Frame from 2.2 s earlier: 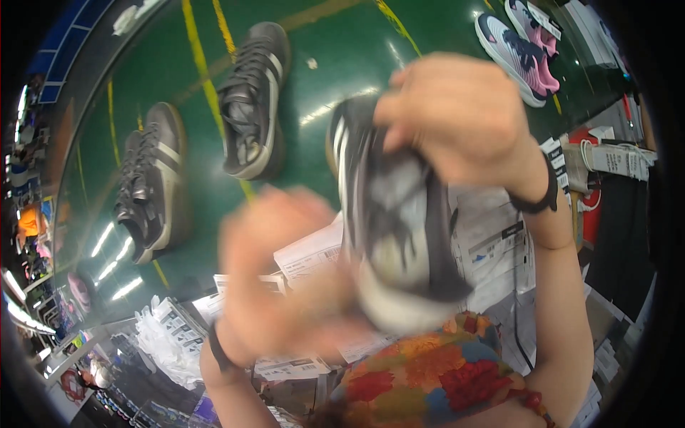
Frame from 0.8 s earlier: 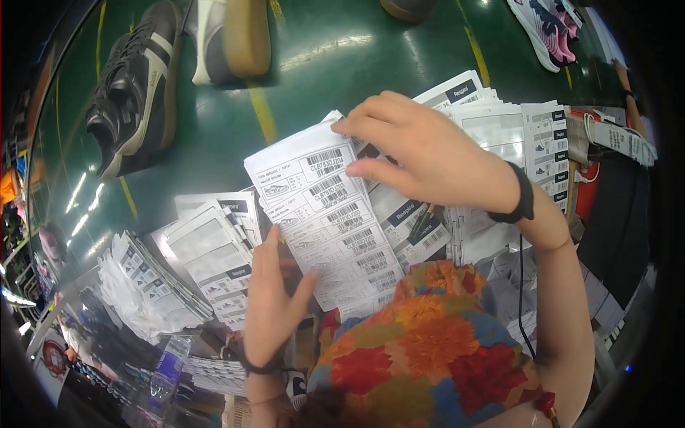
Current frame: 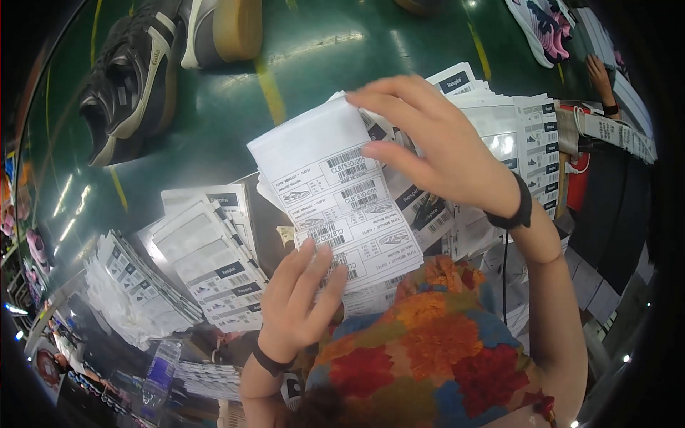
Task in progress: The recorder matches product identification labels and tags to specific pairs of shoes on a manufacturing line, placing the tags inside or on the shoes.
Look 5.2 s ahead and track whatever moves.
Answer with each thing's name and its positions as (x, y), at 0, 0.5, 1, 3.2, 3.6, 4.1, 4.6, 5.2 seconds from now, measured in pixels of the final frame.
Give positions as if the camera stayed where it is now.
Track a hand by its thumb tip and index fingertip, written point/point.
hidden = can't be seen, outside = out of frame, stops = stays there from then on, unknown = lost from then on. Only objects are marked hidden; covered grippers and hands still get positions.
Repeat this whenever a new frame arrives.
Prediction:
stack of white barcode label sheets: (334, 198) (334, 202) (346, 208) (336, 214) (334, 214) (336, 217) (344, 206) (337, 192)
left hand: (326, 276)/(334, 269) (318, 284)/(327, 271) (346, 313)/(339, 307) (344, 315)/(338, 318) (346, 311)/(336, 313) (346, 314)/(334, 322) (304, 240)/(320, 203) (306, 214)/(306, 151)
right hand: (370, 159)/(366, 126) (404, 213)/(401, 202) (397, 195)/(389, 160) (370, 205)/(372, 195) (375, 225)/(379, 202) (362, 178)/(374, 166) (369, 164)/(362, 127) (375, 157)/(365, 140)

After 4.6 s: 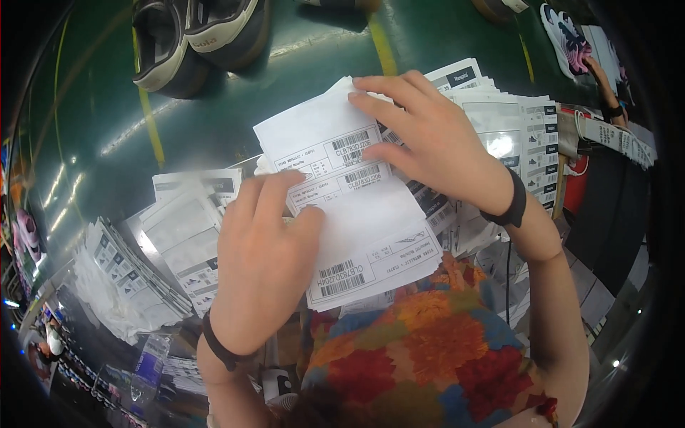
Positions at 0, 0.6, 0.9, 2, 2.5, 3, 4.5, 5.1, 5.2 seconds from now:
grey sneaker with white stripes: (340, 6) (340, 6) (340, 6) (340, 6) outside outside stops
grey sneaker with white stripes: (228, 32) (228, 32) (228, 32) (228, 32) outside (432, 26) outside stops
grey sneaker with white stripes: (165, 48) (165, 48) (165, 48) (165, 48) (165, 48) (165, 48) (370, 45) outside outside
stack of white barcode label sheets: (345, 195) (335, 180) (332, 177) (354, 184) stops
left hand: (299, 231)/(317, 192) (301, 204)/(303, 139) (309, 202)/(288, 133) (238, 104)/(233, 52) (304, 44)/(284, 21) (494, 221)/(469, 215) (448, 214)/(412, 185) (309, 42)/outside (333, 203)/(281, 155)
right hand: (369, 153)/(363, 114) (374, 147)/(365, 129) (382, 152)/(369, 125) outside (386, 0)/outside (393, 21)/(406, 18) (360, 18)/(377, 10) (397, 17)/outside (426, 165)/(408, 137)

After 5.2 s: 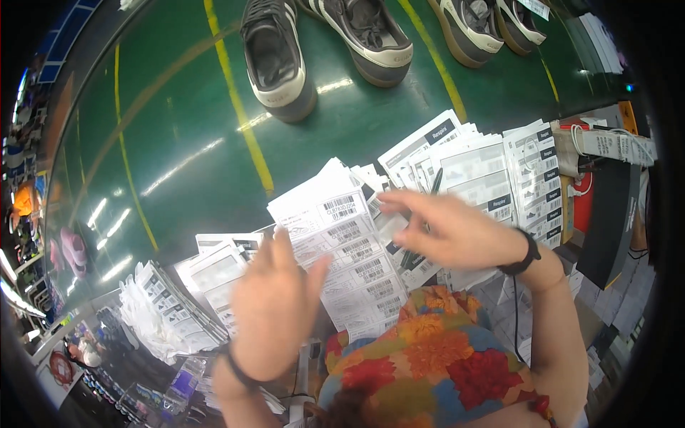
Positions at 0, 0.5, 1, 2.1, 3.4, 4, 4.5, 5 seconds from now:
stack of white barcode label sheets: (340, 251) (284, 296) (296, 279) (337, 241) (341, 246) (342, 249) (337, 247) (340, 239)
left hand: (328, 260)/(287, 227) (291, 311)/(276, 278) (296, 330)/(287, 280) (294, 224)/(296, 213) (286, 225)/(300, 221) (291, 225)/(302, 233) (285, 220)/(301, 223) (293, 219)/(305, 222)
right hand: (394, 229)/(385, 203) (323, 346)/(298, 319) (430, 255)/(435, 233) (397, 289)/(393, 267) (393, 274)/(388, 248) (392, 277)/(392, 256) (379, 308)/(389, 290) (396, 318)/(392, 312)

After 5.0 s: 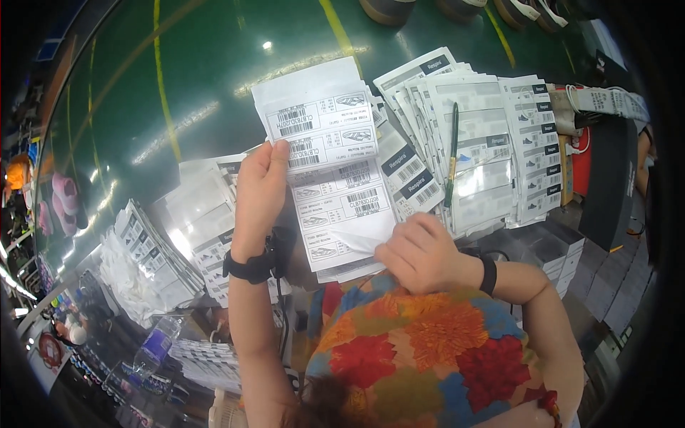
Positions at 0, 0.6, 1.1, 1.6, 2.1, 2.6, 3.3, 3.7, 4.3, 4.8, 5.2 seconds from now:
stack of white barcode label sheets: (330, 171) (333, 169) (333, 155) (333, 155) (333, 155) (333, 155) (323, 174) (341, 169) (342, 184) (336, 125) (294, 250)
white barcode label strip: (353, 235) (404, 225) (373, 259) (366, 271) (377, 277) (388, 264) outside outside outside stops
left hand: (281, 141)/(294, 151) (332, 267)/(340, 217) (411, 255)/(396, 239) (407, 269)/(392, 255) (421, 281)/(402, 267) (412, 274)/(397, 238) (319, 212)/(288, 204) (345, 204)/(319, 193) (338, 219)/(319, 197) (399, 257)/(363, 219) (308, 342)/(257, 304)
right hand: (391, 259)/(386, 249) (475, 220)/(469, 213) (440, 231)/(437, 227) (438, 252)/(429, 241) (454, 248)/(435, 245) (467, 245)/(447, 237) outside outside (317, 136)/(304, 93) (343, 200)/(321, 131) (317, 324)/(263, 247)

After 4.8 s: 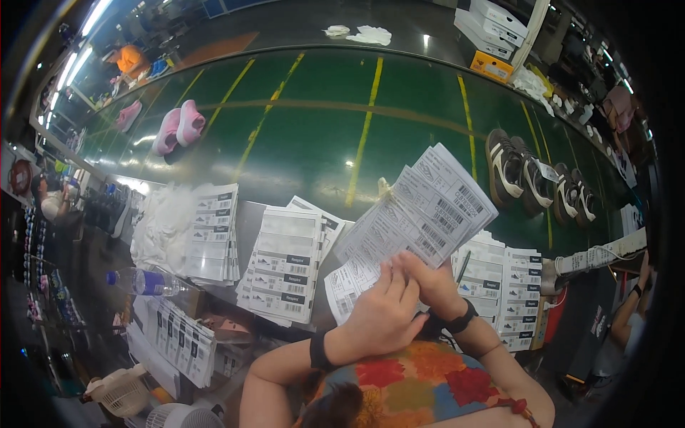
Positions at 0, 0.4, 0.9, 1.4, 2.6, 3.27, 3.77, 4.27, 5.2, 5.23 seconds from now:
stack of white barcode label sheets: (412, 230) (356, 278) (345, 287) (302, 298) hidden hidden hidden hidden hidden hidden
stack of Respira label sheets: (177, 337) (177, 337) (177, 337) (154, 337) (160, 327) (163, 336) stops
left hand: (416, 304)/(413, 268) (334, 332)/(318, 291) (243, 333)/(210, 318) (187, 359)/(167, 358) (185, 339)/(160, 327) (125, 276)/(120, 269) (266, 123)/(271, 124) (269, 278)/(252, 256) (223, 309)/(240, 318) (220, 304)/(236, 312)
right hand: (406, 258)/(407, 226) (369, 303)/(354, 257) (350, 312)/(349, 270) (307, 320)/(295, 285) (286, 353)/(285, 344) (402, 345)/(396, 334) (399, 360)/(398, 345) (370, 355)/(366, 337) (347, 336)/(349, 327) (348, 335)/(350, 327)

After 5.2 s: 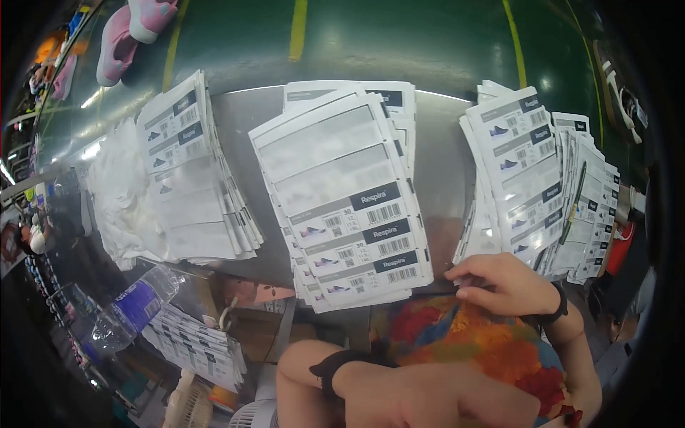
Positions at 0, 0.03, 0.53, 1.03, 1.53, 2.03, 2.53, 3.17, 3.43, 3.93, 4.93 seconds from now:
right hand: (462, 298)/(456, 277) (462, 296)/(457, 278) (461, 289)/(458, 276) (462, 288)/(459, 276) (460, 288)/(458, 278) (460, 285)/(457, 278) (458, 287)/(456, 279) (455, 291)/(453, 284) (458, 285)/(456, 279) (458, 278)/(457, 277) (457, 266)/(452, 270)

